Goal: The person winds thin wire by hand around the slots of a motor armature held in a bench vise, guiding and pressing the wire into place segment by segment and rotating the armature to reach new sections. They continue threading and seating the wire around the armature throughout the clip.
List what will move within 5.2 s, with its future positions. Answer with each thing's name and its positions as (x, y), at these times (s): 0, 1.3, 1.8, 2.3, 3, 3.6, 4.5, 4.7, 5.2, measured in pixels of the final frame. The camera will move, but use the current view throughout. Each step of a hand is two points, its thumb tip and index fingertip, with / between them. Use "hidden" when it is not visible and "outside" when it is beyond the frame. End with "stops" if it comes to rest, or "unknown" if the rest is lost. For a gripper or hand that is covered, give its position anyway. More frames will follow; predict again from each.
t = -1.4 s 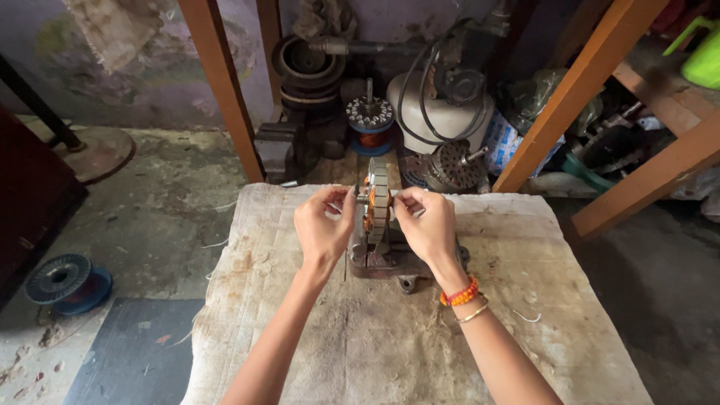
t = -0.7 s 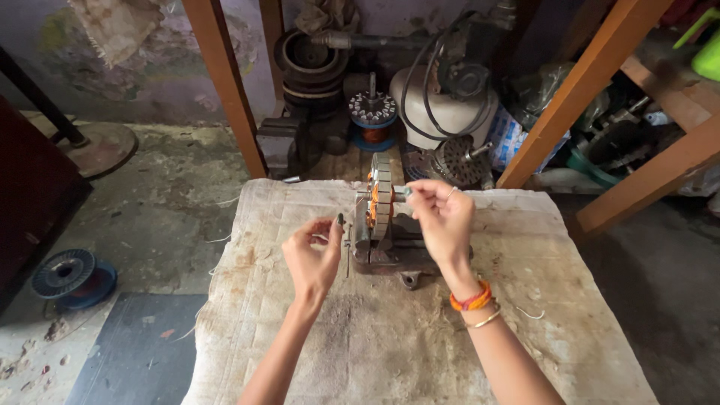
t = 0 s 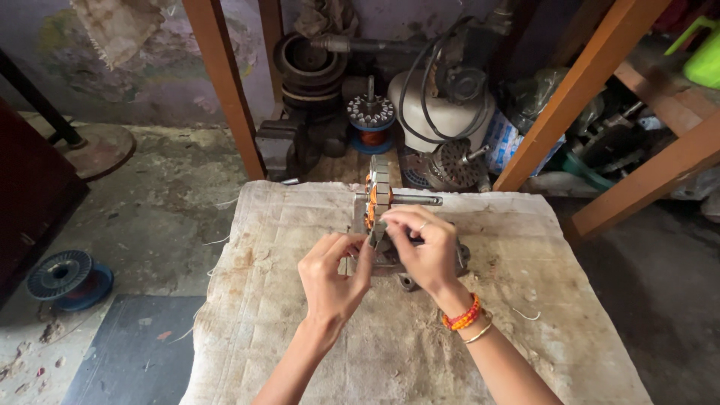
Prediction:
thin copper wire: (376, 227) (369, 200) (364, 235) (379, 204) (385, 199) (372, 190) (378, 226) (381, 209) (380, 187)
left hand: (367, 241)/(365, 236) (333, 212)/(337, 210) (357, 251)/(355, 248) (359, 205)/(357, 201) (365, 200)/(363, 194) (345, 192)/(346, 188) (363, 242)/(361, 239) (363, 220)/(365, 217) (362, 184)/(359, 181)
right hand: (390, 222)/(386, 216) (408, 197)/(406, 191) (370, 233)/(368, 227) (408, 207)/(404, 207) (410, 199)/(409, 198) (397, 193)/(394, 188) (397, 221)/(395, 215) (406, 206)/(403, 204) (406, 192)/(402, 194)

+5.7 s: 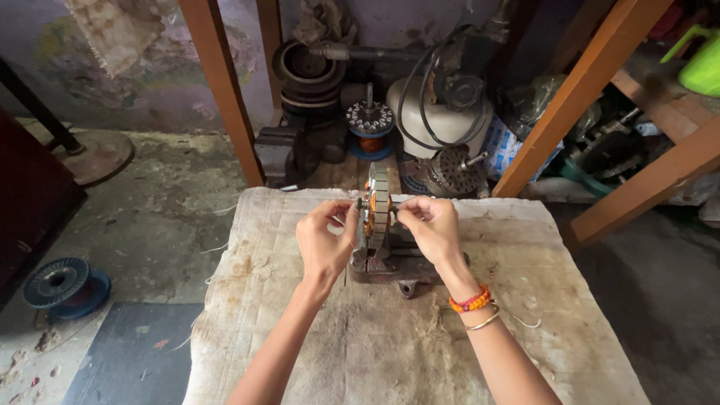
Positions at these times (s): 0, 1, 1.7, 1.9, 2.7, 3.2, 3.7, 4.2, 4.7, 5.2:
thin copper wire: (377, 205) (381, 227) (372, 227) (379, 221) (382, 192) (376, 211) (372, 236) (384, 217) (384, 193) (369, 202)
left hand: (353, 206)/(352, 202) (364, 248)/(363, 244) (352, 243)/(351, 237) (355, 239)/(353, 233) (365, 189)/(362, 185) (342, 228)/(340, 225) (365, 252)/(363, 246) (370, 233)/(369, 226) (365, 191)/(363, 186) (335, 214)/(334, 210)
right hand: (400, 213)/(397, 211) (400, 222)/(399, 217) (392, 228)/(388, 220) (404, 217)/(401, 213) (404, 196)/(406, 197) (411, 207)/(408, 198) (376, 231)/(377, 225) (403, 215)/(402, 211) (405, 197)/(406, 200) (402, 203)/(398, 197)

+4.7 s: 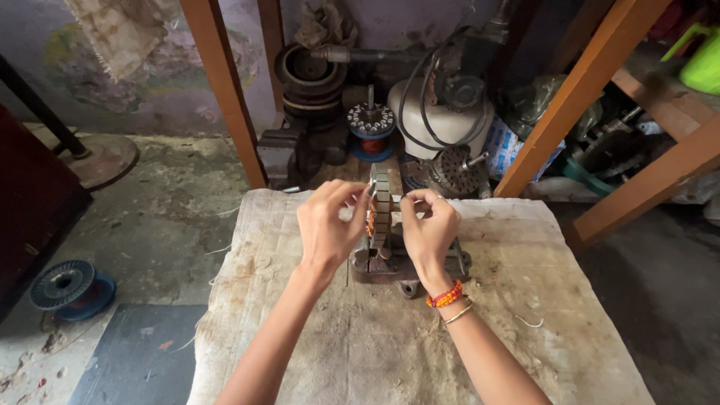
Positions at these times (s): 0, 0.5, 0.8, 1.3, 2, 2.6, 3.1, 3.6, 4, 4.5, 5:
thin copper wire: (386, 194) (371, 203) (361, 235) (377, 220) (384, 199) (380, 194) (375, 214) (372, 237) (380, 209) (379, 193) (369, 224)
left hand: (366, 192)/(365, 188) (337, 216)/(336, 211) (351, 254)/(349, 249) (357, 234)/(356, 232) (371, 203)/(369, 198) (361, 190)/(358, 187) (341, 233)/(343, 232) (364, 254)/(362, 249) (355, 216)/(355, 212) (359, 189)/(356, 187) (336, 244)/(338, 242)
right hand: (407, 198)/(408, 201) (404, 204)/(400, 198) (382, 238)/(373, 227) (396, 217)/(394, 213) (403, 205)/(403, 206) (404, 199)/(403, 200) (405, 204)/(403, 196) (377, 235)/(378, 228) (405, 209)/(402, 205) (403, 198)/(402, 197) (409, 222)/(402, 214)

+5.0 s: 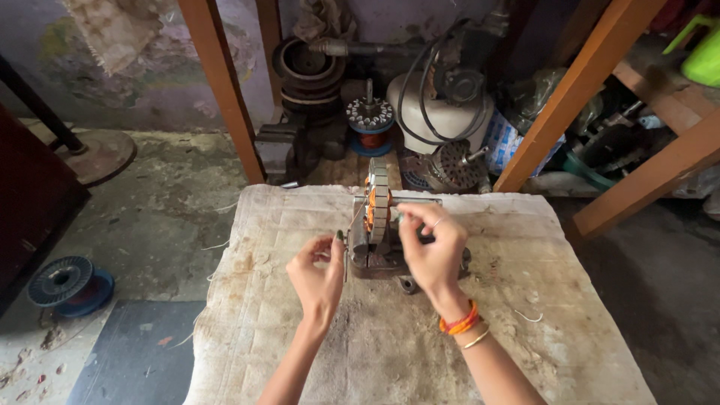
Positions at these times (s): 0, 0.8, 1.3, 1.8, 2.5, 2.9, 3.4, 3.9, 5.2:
thin copper wire: (368, 219) (372, 209) (377, 188) (366, 197) (355, 252) (353, 253) (348, 248) (363, 228) (372, 187)
left hand: (335, 239)/(338, 237) (340, 217)/(340, 216) (349, 183)/(346, 181) (334, 202)/(334, 199) (342, 278)/(340, 276) (346, 283)/(346, 281) (343, 276)/(341, 274) (340, 249)/(338, 245) (343, 191)/(343, 187)
right hand: (408, 217)/(401, 209) (406, 203)/(396, 201) (407, 193)/(404, 188) (395, 200)/(392, 195) (370, 234)/(367, 229) (357, 239)/(356, 228) (350, 231)/(346, 218) (385, 226)/(382, 213) (398, 192)/(397, 186)

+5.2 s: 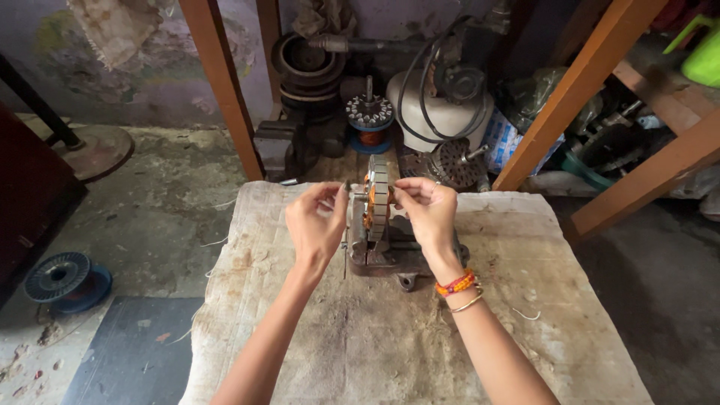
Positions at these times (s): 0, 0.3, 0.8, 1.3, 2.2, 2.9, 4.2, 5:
thin copper wire: (371, 186) (369, 207) (359, 243) (381, 214) (374, 215) (370, 215) (384, 198) (386, 198)
left hand: (342, 189)/(342, 185) (324, 225)/(327, 226) (353, 257)/(350, 256) (354, 225)/(354, 225) (347, 224)/(345, 224) (351, 232)/(354, 219) (351, 234)/(356, 220) (353, 246)/(362, 227)
right hand: (398, 191)/(396, 185) (409, 198)/(408, 188) (361, 236)/(363, 227) (410, 207)/(407, 203) (401, 212)/(399, 209) (391, 217)/(390, 218) (403, 199)/(403, 194) (403, 197)/(405, 191)

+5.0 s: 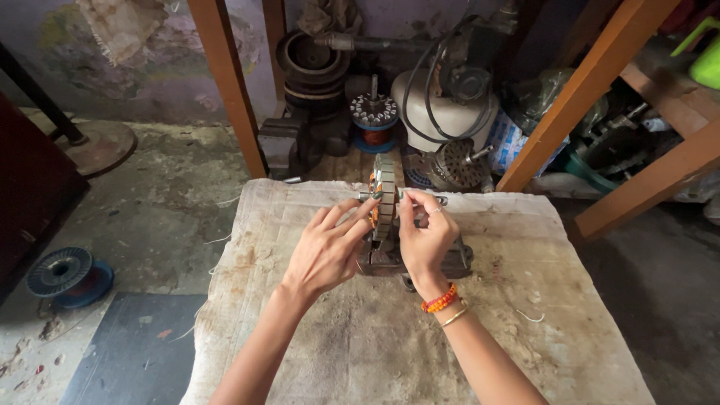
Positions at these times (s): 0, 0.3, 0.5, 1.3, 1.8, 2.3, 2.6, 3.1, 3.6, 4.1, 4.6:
thin copper wire: (389, 197) (389, 199) (386, 199) (371, 187) (349, 241) (374, 221) (359, 225) (364, 227) (381, 201) (386, 184) (383, 179)
left hand: (356, 245)/(365, 226) (357, 247)/(368, 225) (351, 228)/(359, 211) (337, 194)/(337, 189) (339, 264)/(337, 256) (352, 243)/(350, 237) (339, 241)/(339, 237) (341, 243)/(340, 239) (349, 216)/(351, 210) (356, 185)/(356, 175) (353, 174)/(354, 164)
right hand: (406, 196)/(408, 191) (410, 201)/(411, 198) (410, 203)/(409, 202) (405, 192)/(402, 186) (365, 242)/(354, 230) (401, 211)/(396, 203) (377, 219)/(372, 210) (389, 219)/(383, 210) (416, 195)/(410, 191) (420, 190)/(417, 183) (413, 194)/(409, 184)

